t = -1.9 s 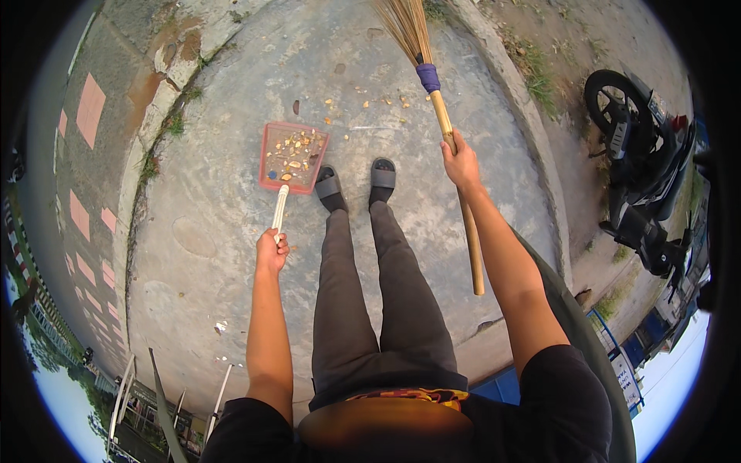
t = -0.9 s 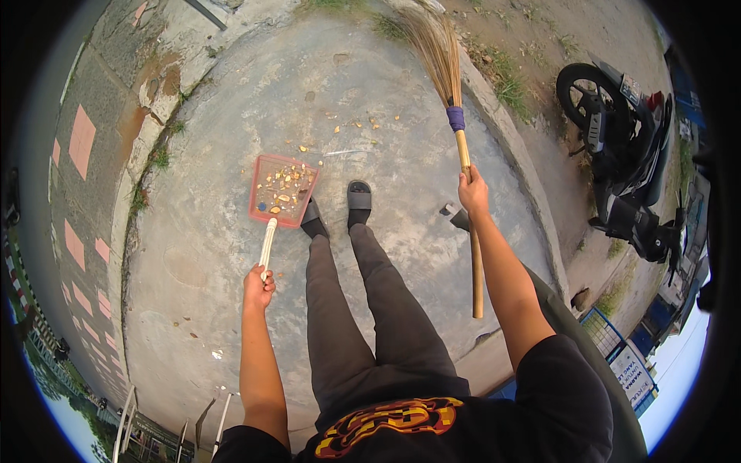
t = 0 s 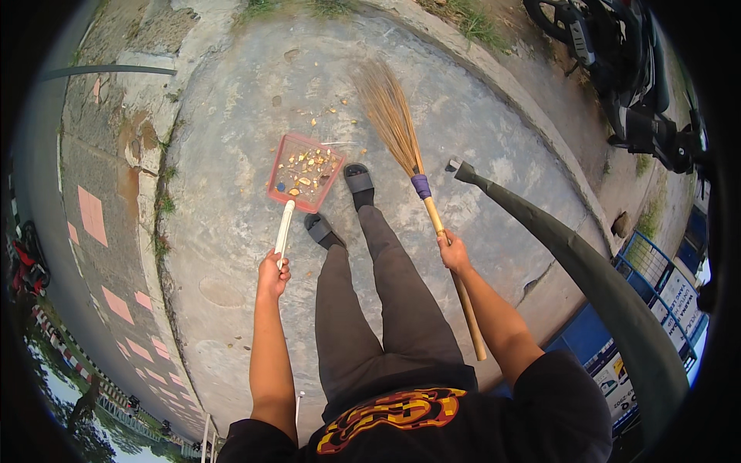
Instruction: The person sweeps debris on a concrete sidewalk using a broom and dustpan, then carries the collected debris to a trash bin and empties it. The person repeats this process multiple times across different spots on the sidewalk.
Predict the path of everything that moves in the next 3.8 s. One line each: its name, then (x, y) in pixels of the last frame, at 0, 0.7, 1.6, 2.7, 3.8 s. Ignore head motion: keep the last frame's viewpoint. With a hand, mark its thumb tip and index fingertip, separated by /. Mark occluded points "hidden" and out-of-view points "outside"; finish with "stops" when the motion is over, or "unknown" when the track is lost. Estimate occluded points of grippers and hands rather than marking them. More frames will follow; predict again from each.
straw broom with wooden handle and purple binding: (421, 186) (394, 225) (389, 185) (407, 247) (414, 248)
pink dustpan with white handle: (303, 175) (301, 199) (298, 217) (302, 212) (301, 210)
left hand: (279, 254)/(279, 248) (286, 243)/(287, 242) (290, 258)/(291, 257) (302, 265)/(302, 264) (316, 256)/(317, 256)
right hand: (439, 237)/(442, 230) (405, 272)/(406, 266) (404, 242)/(410, 232) (428, 300)/(427, 294) (452, 295)/(452, 286)

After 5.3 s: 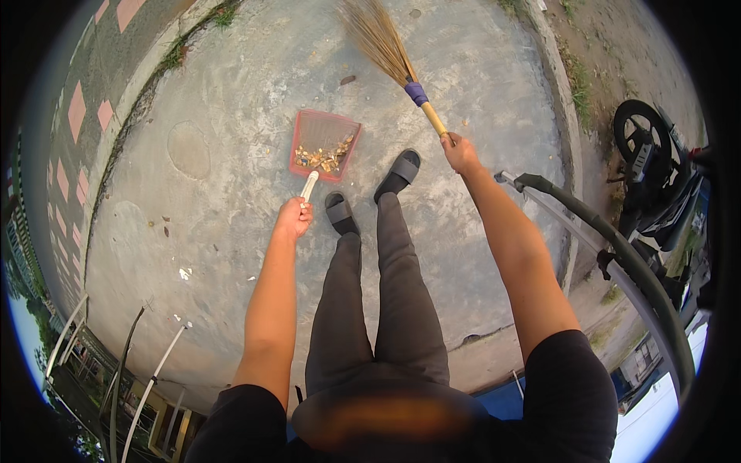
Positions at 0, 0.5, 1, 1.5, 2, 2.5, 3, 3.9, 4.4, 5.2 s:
straw broom with wooden handle and purple binding: (416, 93) (417, 247) (431, 181) (422, 271) (481, 224) (476, 163) (445, 131) (431, 258) (448, 294) (384, 393)
pink dustpan with white handle: (323, 147) (315, 147) (327, 154) (336, 147) (343, 154) (340, 175) (343, 175) (367, 137) (444, 151) (457, 334)
left hand: (303, 199)/(305, 200) (308, 195)/(309, 194) (302, 202)/(305, 200) (313, 198)/(314, 195) (302, 216)/(304, 211) (307, 226)/(308, 225) (315, 218)/(316, 217) (336, 201)/(336, 196) (387, 204)/(386, 200) (424, 326)/(426, 324)
right hand: (442, 138)/(444, 136) (439, 304)/(439, 297) (439, 230)/(438, 228) (433, 326)/(430, 324) (469, 271)/(461, 275) (470, 224)/(466, 219) (460, 178)/(463, 168) (443, 316)/(450, 301) (439, 351)/(448, 338) (342, 413)/(346, 404)

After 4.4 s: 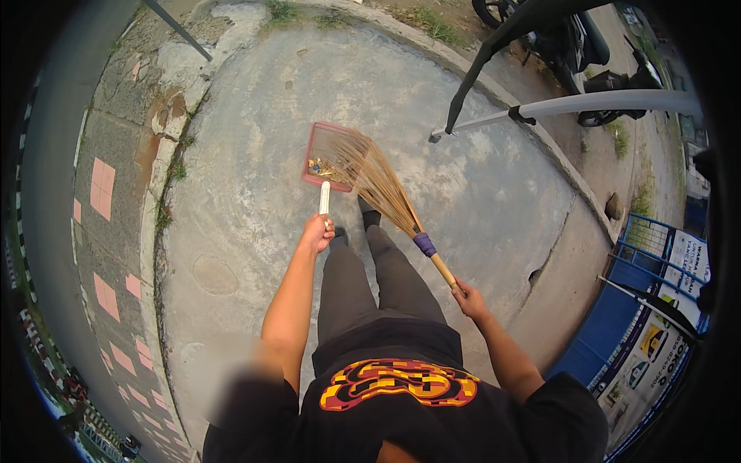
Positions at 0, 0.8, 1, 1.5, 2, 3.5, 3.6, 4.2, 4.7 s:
straw broom with wooden handle and purple binding: (425, 244) (441, 358) (442, 382) (447, 419) (442, 436) outside outside outside outside
pink dustpan with white handle: (333, 159) (464, 270) (467, 310) (481, 374) (476, 405) outside outside outside outside
left hand: (327, 215)/(325, 213) (429, 281)/(429, 279) (439, 316)/(440, 314) (460, 373)/(460, 373) (470, 398)/(470, 398) outside/(452, 461) outside outside outside
right hand: (453, 292)/(456, 278) (417, 397)/(419, 389) (418, 411)/(417, 407) (424, 433)/(425, 431) (425, 447)/(426, 444) outside outside outside outside

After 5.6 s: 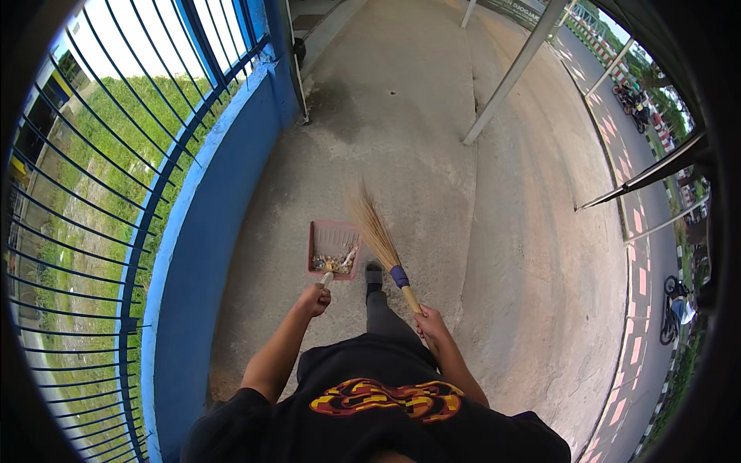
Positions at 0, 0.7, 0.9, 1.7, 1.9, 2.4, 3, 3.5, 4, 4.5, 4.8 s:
straw broom with wooden handle and purple binding: (399, 277) (413, 108) (414, 81) (372, 28) (360, 21) (347, 10) (331, 11) stops
pink dustpan with white handle: (333, 251) (354, 110) (358, 80) (335, 31) (327, 24) (317, 13) (297, 25) (294, 27) (291, 24) (291, 19) (288, 16)
left hand: (322, 287)/(326, 288) (356, 125)/(356, 126) (359, 95)/(358, 96) (346, 37)/(346, 39) (338, 30)/(338, 30) (326, 16)/(326, 16) (320, 25)/(314, 30) (322, 26)/(313, 30) (321, 24)/(311, 26) (323, 21)/(313, 21) (326, 18)/(317, 18)
right hand: (414, 314)/(412, 311) (429, 127)/(427, 128) (429, 95)/(426, 96) (392, 30)/(389, 31) (378, 21)/(375, 23) (364, 7)/(360, 10) (348, 6)/(344, 9) stops

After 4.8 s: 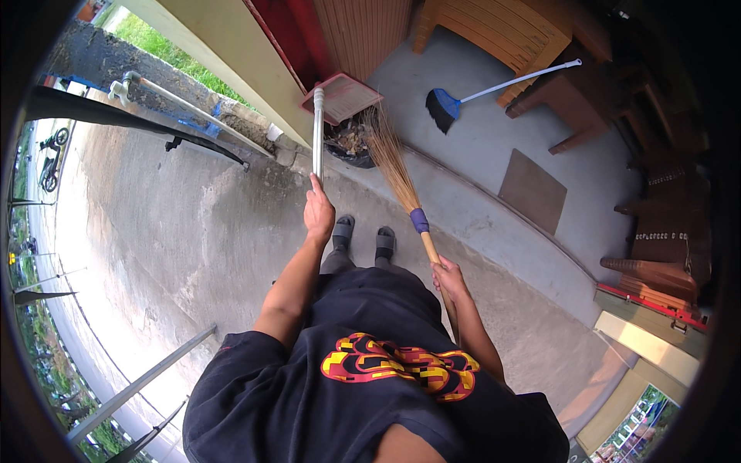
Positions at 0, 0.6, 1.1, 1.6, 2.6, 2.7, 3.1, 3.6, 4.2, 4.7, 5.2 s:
straw broom with wooden handle and purple binding: (419, 220) (413, 225) (362, 263) (237, 259) (134, 222) (127, 218) (109, 199) (93, 195) (85, 190) (73, 195) (72, 191)
pink dustpan with white handle: (339, 101) (335, 115) (238, 210) (220, 317) (141, 268) (134, 260) (110, 236) (97, 237) (82, 225) (74, 226) (72, 220)
left hand: (321, 200)/(311, 175) (324, 193)/(305, 177) (265, 272)/(268, 270) (237, 321)/(238, 321) (150, 274)/(151, 271) (141, 266)/(141, 264) (116, 253)/(117, 251) (101, 241)/(102, 239) (84, 231)/(84, 230) (77, 229)/(76, 228) (73, 224)/(73, 222)
right hand: (431, 265)/(431, 254) (422, 268)/(424, 259) (389, 303)/(390, 286) (263, 267)/(261, 258) (139, 216)/(144, 215) (130, 212)/(136, 210) (113, 195)/(116, 196) (95, 190)/(98, 189) (86, 186)/(88, 184) (74, 191)/(75, 190) (73, 187)/(74, 187)

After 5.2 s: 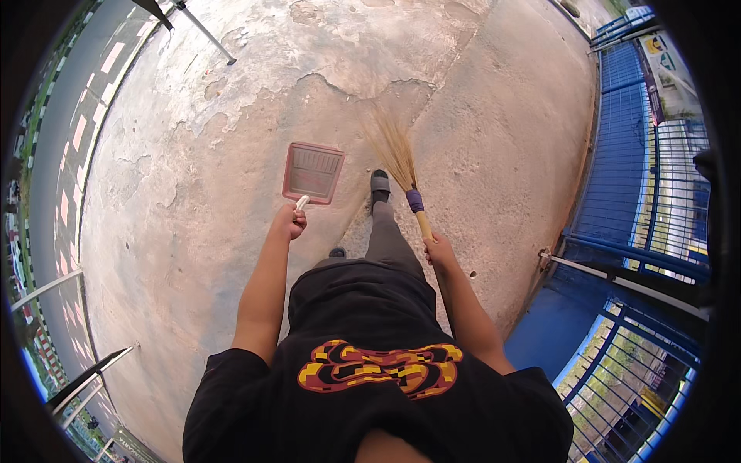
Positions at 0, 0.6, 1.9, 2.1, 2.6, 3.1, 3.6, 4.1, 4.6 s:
straw broom with wooden handle and purple binding: (415, 200) (406, 115) (389, 58) (390, 79) (413, 91) outside outside outside outside
pink dustpan with white handle: (313, 175) (340, 109) (322, 81) (324, 80) (326, 75) (346, 6) outside outside outside
left hand: (296, 207)/(300, 206) (326, 130)/(327, 131) (317, 97)/(318, 95) (317, 96)/(318, 95) (313, 99)/(312, 100) (339, 25)/(341, 26) outside outside outside
right hand: (424, 238)/(423, 238) (421, 147)/(423, 133) (401, 78)/(406, 76) (407, 97)/(409, 93) (432, 105)/(433, 105) (409, 13)/(408, 15) outside outside outside

